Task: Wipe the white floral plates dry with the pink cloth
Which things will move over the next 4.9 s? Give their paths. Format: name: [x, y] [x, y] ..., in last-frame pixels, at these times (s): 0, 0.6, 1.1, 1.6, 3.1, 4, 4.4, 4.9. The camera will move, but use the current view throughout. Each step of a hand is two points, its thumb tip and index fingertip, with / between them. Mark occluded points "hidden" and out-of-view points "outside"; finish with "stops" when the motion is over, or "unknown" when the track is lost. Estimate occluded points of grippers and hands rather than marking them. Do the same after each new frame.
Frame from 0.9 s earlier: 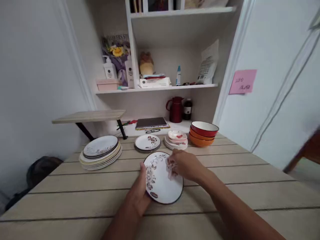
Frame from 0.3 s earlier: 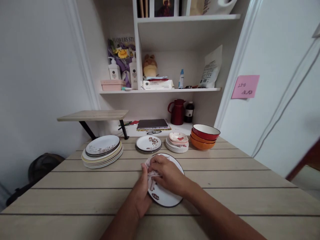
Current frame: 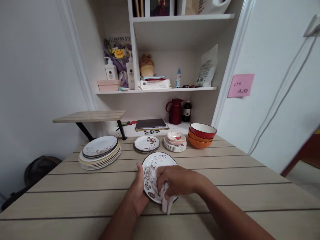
pink cloth: [166, 198] [163, 159] [160, 165] [152, 173] [149, 166] [152, 170] [157, 163] [161, 166]
right hand: [168, 197]/[159, 194] [162, 162]/[161, 158] [161, 169]/[158, 163] [154, 175]/[150, 168] [151, 172]/[147, 165] [154, 175]/[150, 165] [161, 169]/[159, 158] [163, 169]/[160, 161]

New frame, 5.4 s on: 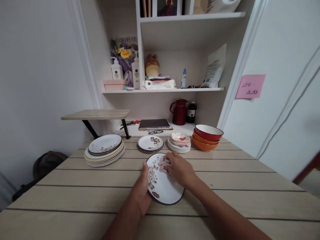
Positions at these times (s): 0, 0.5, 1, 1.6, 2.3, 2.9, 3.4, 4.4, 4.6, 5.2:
white floral plate with dark rim: [165, 179] [168, 183] [169, 182] [168, 182] [165, 180] [163, 177] [159, 173] [152, 170] [155, 172] [163, 176]
pink cloth: [164, 165] [156, 165] [156, 177] [155, 188] [164, 173] [169, 164] [152, 181] [157, 182] [151, 169] [163, 160]
left hand: [150, 163]/[163, 164] [150, 163]/[164, 164] [149, 163]/[165, 165] [150, 163]/[167, 168] [150, 163]/[164, 166] [146, 163]/[159, 163] [146, 161]/[159, 160] [144, 162]/[151, 159] [147, 162]/[155, 158] [153, 164]/[160, 162]
right hand: [167, 167]/[165, 161] [161, 167]/[158, 161] [157, 178]/[151, 174] [161, 193]/[152, 190] unknown

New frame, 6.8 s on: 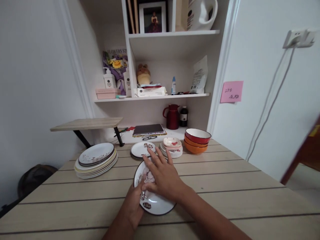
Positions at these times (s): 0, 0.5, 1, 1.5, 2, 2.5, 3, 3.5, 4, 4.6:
white floral plate with dark rim: [155, 186] [141, 177] [142, 179] [144, 176] [141, 178] [129, 191] [135, 183] [139, 179] [138, 179] [140, 176]
pink cloth: [149, 177] [139, 174] [141, 176] [141, 179] [144, 174] [134, 173] [147, 178] [133, 187] [128, 177] [133, 162]
left hand: [149, 176]/[151, 170] [136, 177]/[138, 171] [137, 176]/[139, 171] unknown
right hand: [144, 191]/[143, 157] [155, 162]/[158, 149] [151, 168]/[141, 171] [154, 164]/[143, 169] [154, 163]/[141, 169] [144, 170]/[131, 177] [149, 165]/[134, 170] [152, 162]/[138, 167] [150, 163]/[138, 166] [152, 160]/[138, 164]

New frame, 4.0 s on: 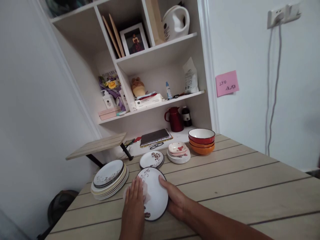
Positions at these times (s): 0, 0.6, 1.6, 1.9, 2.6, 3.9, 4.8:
white floral plate with dark rim: [150, 194] [152, 190] [149, 194] [150, 192] [152, 187] [156, 180] [155, 185]
pink cloth: [142, 193] [143, 176] [147, 179] [149, 174] [144, 198] [165, 187] [159, 182]
left hand: [137, 199]/[142, 180] [139, 183]/[146, 174] [150, 181]/[155, 171] [150, 175]/[150, 171] [153, 210]/[159, 205] [163, 186]/[162, 175] [157, 183]/[156, 175]
right hand: [159, 176]/[148, 180] [161, 172]/[148, 177] [159, 173]/[148, 179] [160, 172]/[149, 178] [163, 169]/[149, 176] [166, 168]/[156, 175] [164, 169]/[153, 174]

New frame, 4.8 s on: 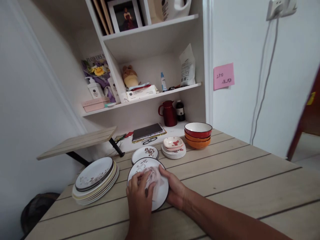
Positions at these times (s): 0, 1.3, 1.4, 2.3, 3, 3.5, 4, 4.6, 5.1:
white floral plate with dark rim: [148, 185] [153, 178] [152, 180] [150, 184] [151, 178] [151, 185] [155, 172] [149, 186] [150, 184]
pink cloth: [153, 181] [141, 180] [140, 183] [142, 179] [155, 181] [139, 175] [149, 184] [153, 182] [146, 180]
left hand: [150, 182]/[149, 172] [140, 186]/[148, 182] [136, 186]/[144, 182] [139, 181]/[137, 172] [152, 188]/[162, 178] [136, 181]/[138, 170] [145, 185]/[146, 179] [148, 183]/[153, 173] [143, 182]/[142, 175]
right hand: [159, 166]/[147, 172] [164, 159]/[151, 166] [162, 161]/[150, 168] [159, 165]/[148, 171] [163, 161]/[149, 168] [159, 165]/[148, 171] [165, 159]/[155, 161] [158, 165]/[148, 172] [161, 164]/[148, 169]

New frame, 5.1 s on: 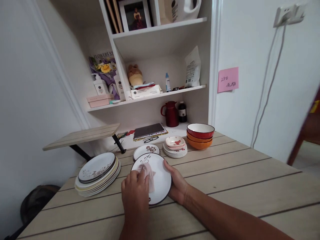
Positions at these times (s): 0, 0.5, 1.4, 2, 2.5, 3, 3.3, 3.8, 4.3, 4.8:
white floral plate with dark rim: [151, 179] [148, 187] [152, 175] [151, 183] [149, 182] [153, 175] [152, 184] [151, 181] [157, 169] [148, 186]
pink cloth: [148, 175] [155, 178] [162, 179] [140, 171] [157, 177] [139, 177] [139, 172] [140, 172] [153, 186] [157, 179]
left hand: [144, 177]/[144, 171] [151, 180]/[151, 170] [157, 184]/[165, 177] [138, 178]/[139, 168] [155, 182]/[163, 173] [137, 180]/[140, 172] [138, 176]/[140, 167] [139, 176]/[139, 168] [150, 184]/[153, 182] [154, 181]/[156, 173]
right hand: [163, 161]/[150, 165] [159, 164]/[147, 172] [166, 158]/[150, 165] [161, 161]/[149, 167] [162, 159]/[148, 168] [165, 158]/[153, 161] [160, 162]/[149, 168] [161, 161]/[149, 166] [168, 156]/[156, 158] [158, 164]/[148, 172]

